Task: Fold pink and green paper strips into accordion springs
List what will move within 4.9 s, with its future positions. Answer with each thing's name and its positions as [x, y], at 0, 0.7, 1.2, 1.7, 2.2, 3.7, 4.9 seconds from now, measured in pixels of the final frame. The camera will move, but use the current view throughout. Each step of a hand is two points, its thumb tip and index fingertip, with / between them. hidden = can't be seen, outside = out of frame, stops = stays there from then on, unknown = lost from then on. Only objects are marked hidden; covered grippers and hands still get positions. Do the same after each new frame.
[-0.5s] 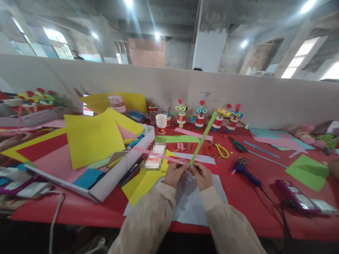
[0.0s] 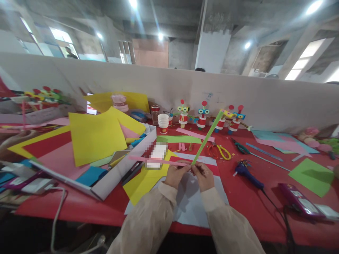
green paper strip: [207, 138] [192, 138] [199, 140] [198, 139] [198, 139] [178, 142] [184, 139]
pink paper strip: [160, 162] [156, 160] [156, 163] [155, 162] [159, 164] [215, 155] [221, 153]
left hand: [193, 166]/[191, 165] [190, 162]/[188, 171] [192, 165]/[190, 173] [192, 165]/[189, 172] [192, 165]/[191, 170] [191, 167]/[188, 163] [170, 160]/[167, 151]
right hand: [192, 167]/[192, 168] [198, 163]/[196, 167] [191, 166]/[192, 173] [193, 165]/[193, 171] [194, 164]/[194, 168] stops

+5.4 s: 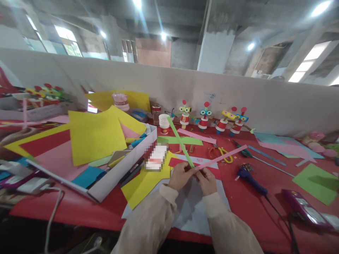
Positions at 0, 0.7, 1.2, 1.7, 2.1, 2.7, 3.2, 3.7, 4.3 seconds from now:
green paper strip: [180, 143] [165, 137] [165, 142] [162, 148] [152, 149] [163, 144] [165, 143] [220, 172] [215, 148]
pink paper strip: [220, 158] [208, 135] [199, 130] [214, 138] [189, 129] [196, 128] [199, 130] [192, 133] [180, 130]
left hand: [198, 168]/[195, 171] [191, 151]/[189, 152] [191, 152]/[189, 153] [189, 154]/[189, 154] [184, 149]/[183, 152] [188, 149]/[187, 150] [189, 151]/[188, 149] [189, 155]/[188, 155] [190, 151]/[189, 153]
right hand: [195, 168]/[195, 172] [193, 151]/[192, 158] [191, 155]/[189, 153] [191, 158]/[191, 159] [199, 155]/[197, 158] [190, 152]/[188, 154] [191, 153]/[190, 154] stops

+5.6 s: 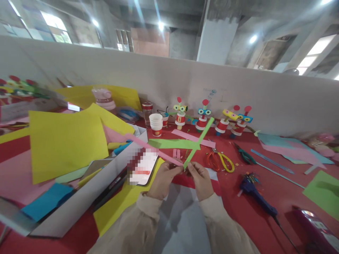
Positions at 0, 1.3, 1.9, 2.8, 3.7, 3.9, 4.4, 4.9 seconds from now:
green paper strip: [199, 143] [192, 137] [189, 136] [174, 137] [158, 150] [156, 155] [157, 153] [151, 153]
pink paper strip: [155, 150] [151, 161] [189, 190] [212, 157] [203, 140] [199, 141] [200, 141] [190, 135]
right hand: [188, 165]/[185, 169] [187, 166]/[186, 168] [186, 167]/[186, 168] [187, 166]/[186, 169] [184, 168]/[184, 169] [185, 169]/[186, 173] [187, 167]/[189, 173] [193, 164]/[193, 170]

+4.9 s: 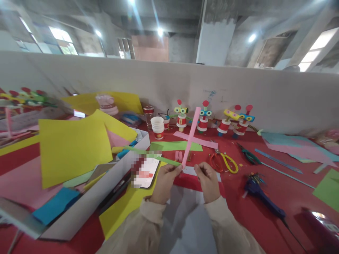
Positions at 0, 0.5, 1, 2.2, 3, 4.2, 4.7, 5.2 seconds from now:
green paper strip: [153, 156] [157, 155] [157, 156] [152, 164] [152, 164] [191, 203] [230, 174] [221, 162]
pink paper strip: [191, 137] [202, 144] [194, 144] [189, 140] [192, 140] [186, 140] [183, 141] [177, 143]
left hand: [183, 166]/[182, 173] [188, 170]/[188, 174] [185, 166]/[185, 170] [187, 168]/[186, 175] [189, 169]/[188, 174] [186, 170]/[185, 169] [186, 169]/[187, 164] [187, 168]/[188, 168]
right hand: [195, 165]/[195, 171] [190, 169]/[189, 176] [186, 171]/[187, 170] [189, 172]/[187, 170] [189, 168]/[188, 170] [187, 169]/[187, 171] [188, 172]/[187, 168] [189, 168]/[188, 175]

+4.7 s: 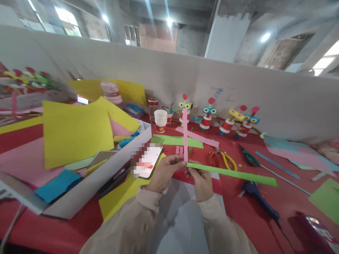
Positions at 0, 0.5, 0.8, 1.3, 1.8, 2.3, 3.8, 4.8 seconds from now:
green paper strip: [230, 173] [222, 161] [222, 158] [219, 153] [215, 148] [191, 133] [194, 136] [196, 140]
pink paper strip: [185, 136] [179, 137] [168, 144] [165, 144] [165, 147] [158, 155] stops
left hand: [187, 164]/[187, 160] [188, 162]/[188, 163] [189, 167]/[191, 164] [188, 167]/[189, 169] [189, 166]/[190, 164] [186, 162]/[185, 163] [187, 162]/[187, 165] [188, 163]/[187, 162]
right hand: [188, 167]/[187, 163] [189, 163]/[188, 169] [189, 167]/[186, 166] [188, 166]/[187, 170] [190, 164]/[190, 169] [193, 162]/[188, 166] [189, 168]/[188, 166] [191, 163]/[189, 163]

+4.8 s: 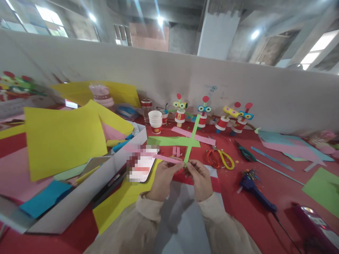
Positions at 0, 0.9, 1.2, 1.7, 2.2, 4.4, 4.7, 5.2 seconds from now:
green paper strip: [192, 140] [192, 138] [192, 136] [191, 137] [183, 136] [164, 151] [169, 144] [159, 147]
pink paper strip: [156, 157] [156, 158] [155, 159] [159, 161] [214, 183] [215, 159] [206, 148] [210, 144]
left hand: [185, 164]/[184, 163] [187, 166]/[186, 165] [186, 166]/[185, 164] [185, 166]/[182, 165] [185, 167]/[181, 164] [186, 170]/[188, 169] [186, 166]/[187, 174] [190, 165]/[192, 177]

